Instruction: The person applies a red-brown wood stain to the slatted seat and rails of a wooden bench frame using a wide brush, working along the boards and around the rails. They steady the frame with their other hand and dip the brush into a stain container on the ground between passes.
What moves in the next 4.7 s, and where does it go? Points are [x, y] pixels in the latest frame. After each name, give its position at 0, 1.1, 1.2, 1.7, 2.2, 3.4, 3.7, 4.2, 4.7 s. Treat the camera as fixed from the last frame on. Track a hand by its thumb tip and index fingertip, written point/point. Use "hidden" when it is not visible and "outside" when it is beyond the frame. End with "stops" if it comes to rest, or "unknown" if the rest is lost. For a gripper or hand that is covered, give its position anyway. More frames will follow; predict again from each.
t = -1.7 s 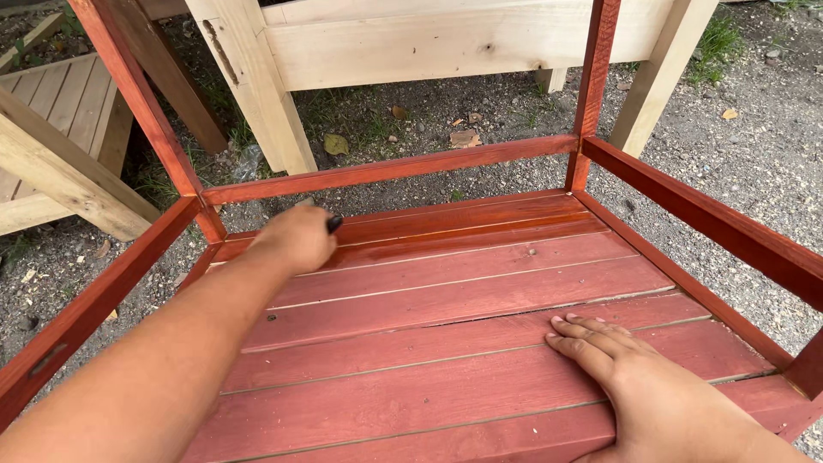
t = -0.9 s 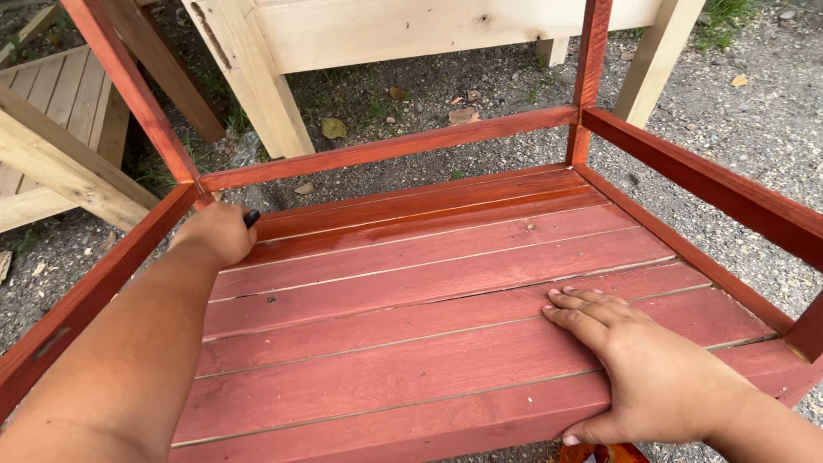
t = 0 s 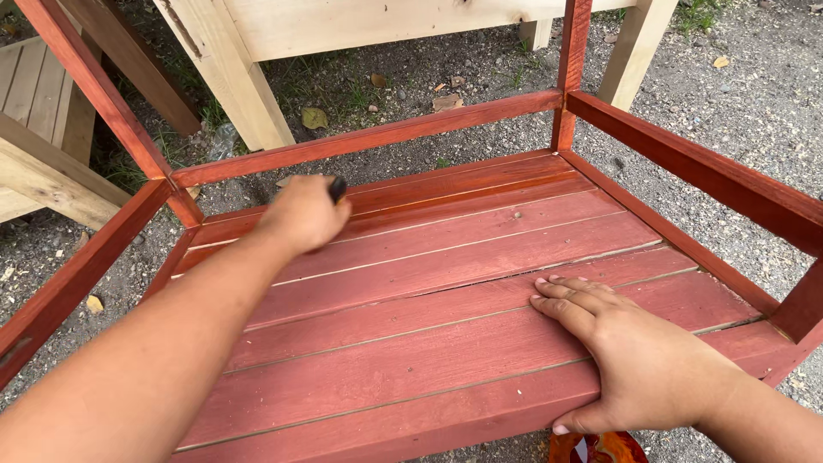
cloth-wrapped brush with black and yellow handle: [333, 193] [197, 228] [179, 234] [455, 180] [405, 195] [288, 213] [357, 202] [520, 167] [370, 194]
left hand: [343, 203]/[331, 207] [212, 214]/[205, 225] [185, 224]/[181, 231] [458, 165]/[451, 168] [406, 183]/[401, 187] [296, 204]/[289, 210] [360, 191]/[354, 195] [528, 156]/[518, 154] [378, 184]/[370, 186]
right hand: [564, 429]/[538, 295] [570, 382]/[543, 308] [571, 371]/[540, 307] [551, 366]/[529, 316] [549, 365]/[524, 313] [544, 378]/[521, 312] [543, 375]/[518, 313] [547, 374]/[519, 318] [540, 387]/[518, 315]

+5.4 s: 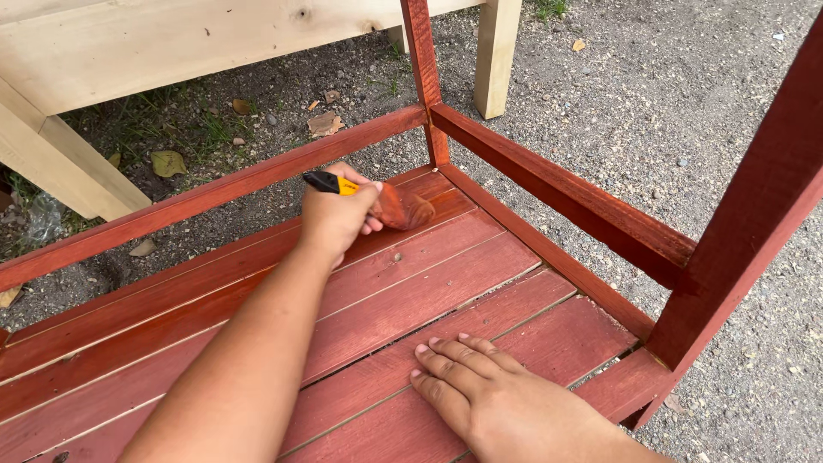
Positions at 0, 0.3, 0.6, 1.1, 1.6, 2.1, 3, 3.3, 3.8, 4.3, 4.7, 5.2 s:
cloth-wrapped brush with black and yellow handle: [375, 198] [417, 163] [440, 162] [456, 175] [443, 160] [283, 229] [329, 198] [305, 376] outside outside outside outside
left hand: [381, 183]/[372, 186] [435, 148]/[425, 155] [457, 155]/[449, 160] [470, 163]/[461, 171] [454, 153]/[448, 157] [286, 215]/[281, 220] [326, 178]/[323, 179] [300, 366]/[313, 363] outside outside outside [399, 461]/[405, 441]
right hand: [456, 428]/[422, 366] [459, 424]/[423, 366] [456, 424]/[425, 368] [455, 428]/[422, 370] [457, 426]/[422, 368] outside/[424, 359] outside/[427, 350] [600, 225]/[535, 214] [594, 224]/[517, 216] [579, 236]/[511, 220] [577, 233]/[512, 223] [581, 223]/[515, 227]

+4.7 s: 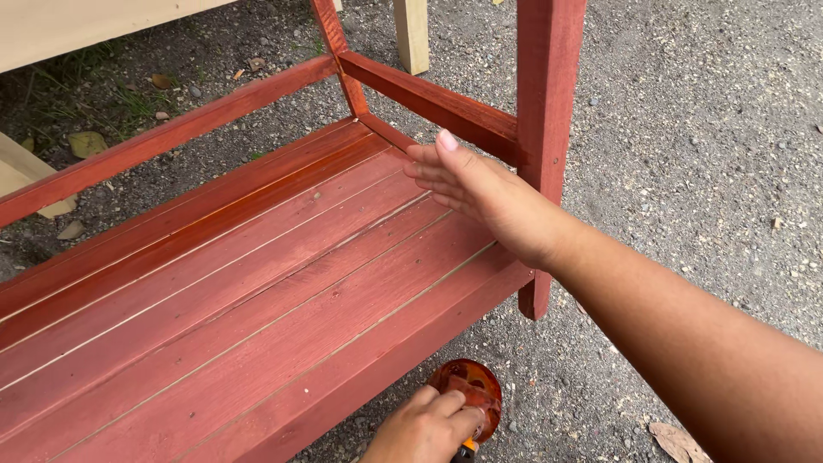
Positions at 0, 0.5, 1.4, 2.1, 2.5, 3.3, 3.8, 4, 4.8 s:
cloth-wrapped brush with black and yellow handle: [468, 427] [348, 379] [179, 241] [222, 211] outside [335, 162] [370, 148] [296, 179] [357, 151]
left hand: [467, 445]/[477, 426] [330, 368]/[341, 358] [178, 232]/[178, 235] [229, 201]/[221, 203] outside [341, 155]/[330, 152] [374, 141]/[362, 138] [300, 172]/[288, 170] [354, 143]/[340, 140]
right hand: [449, 135]/[415, 149] [461, 132]/[421, 154] [387, 337]/[364, 291] [388, 338]/[351, 286] [396, 324]/[362, 284] [373, 336]/[352, 308] [369, 341]/[348, 314] stops

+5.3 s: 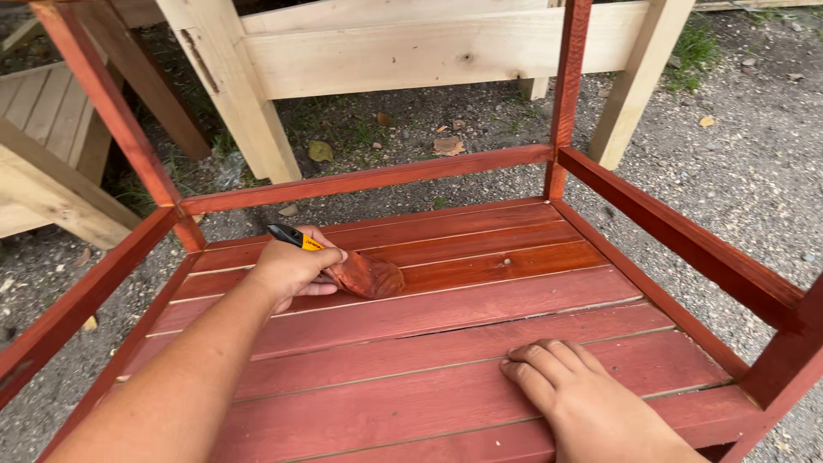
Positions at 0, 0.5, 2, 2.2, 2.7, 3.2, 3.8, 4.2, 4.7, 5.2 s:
cloth-wrapped brush with black and yellow handle: [338, 261] [251, 260] [174, 288] [182, 280] [348, 239] [140, 266] [477, 226] [169, 277] [432, 253] [487, 244]
left hand: [342, 257]/[334, 256] [246, 279]/[249, 263] [193, 298]/[184, 288] [190, 292]/[183, 284] [361, 225]/[356, 227] [158, 268]/[140, 269] [487, 220]/[479, 219] [181, 259]/[182, 263] [433, 243]/[431, 242] [496, 238]/[489, 233]
right hand: [535, 434]/[512, 365] [505, 457]/[495, 350] outside/[481, 362] outside/[482, 357] outside/[480, 363] outside/[479, 363] outside/[475, 365] [490, 462]/[470, 365] [522, 422]/[493, 365] [522, 426]/[492, 367]

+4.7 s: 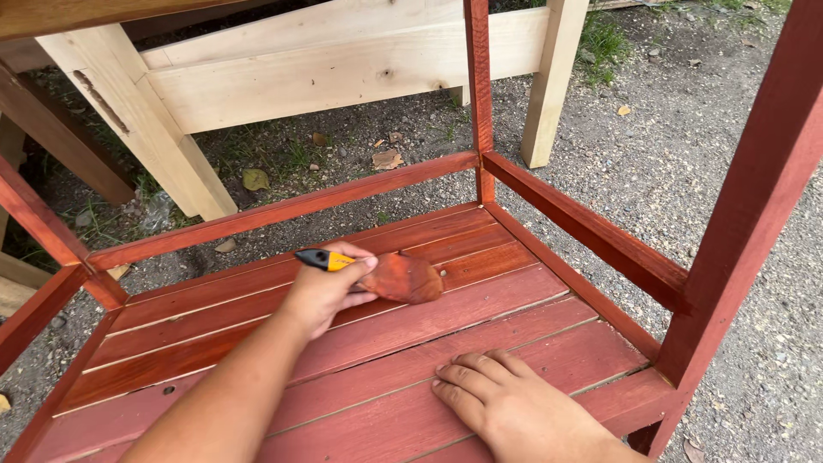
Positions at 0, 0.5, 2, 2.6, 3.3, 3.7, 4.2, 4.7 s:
cloth-wrapped brush with black and yellow handle: [373, 271] [425, 255] [278, 286] outside outside outside [260, 406] [266, 336]
left hand: [372, 261]/[370, 261] [433, 249]/[426, 244] [290, 277]/[282, 283] outside outside outside [219, 390]/[250, 372] [259, 324]/[266, 324]
right hand: [473, 431]/[440, 378] [473, 436]/[438, 381] outside/[440, 382] [544, 292]/[536, 277] [506, 349]/[507, 313] [520, 330]/[516, 307] [539, 326]/[520, 304] [455, 433]/[432, 405]

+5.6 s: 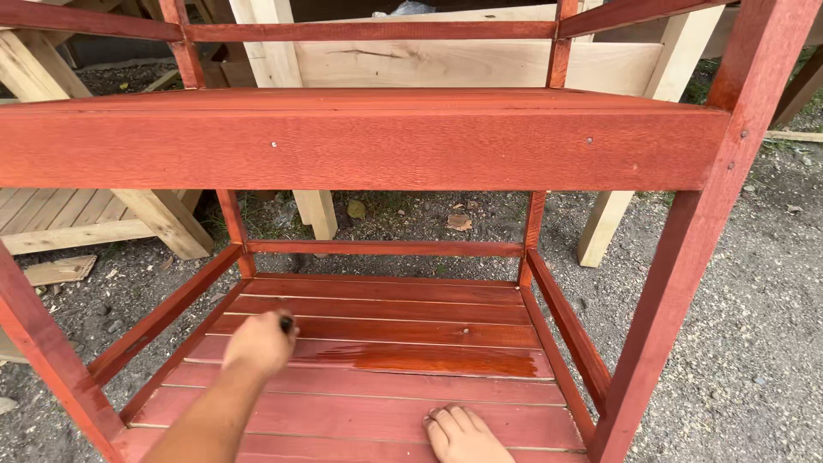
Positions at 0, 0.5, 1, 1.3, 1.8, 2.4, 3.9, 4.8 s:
cloth-wrapped brush with black and yellow handle: [284, 327] [398, 332] [472, 338] [455, 332] [472, 340] [494, 336] [416, 356] [257, 329]
left hand: [295, 327]/[290, 325] [403, 319]/[405, 317] [478, 323]/[478, 322] [458, 317]/[460, 320] [480, 335]/[477, 332] [501, 327]/[496, 325] [401, 365]/[413, 354] [245, 333]/[257, 327]
right hand: [427, 431]/[421, 407] [439, 437]/[428, 406] [434, 437]/[427, 411] [424, 438]/[416, 414] [423, 445]/[416, 422] [421, 443]/[419, 417] [458, 425]/[451, 399] [452, 413]/[453, 398]

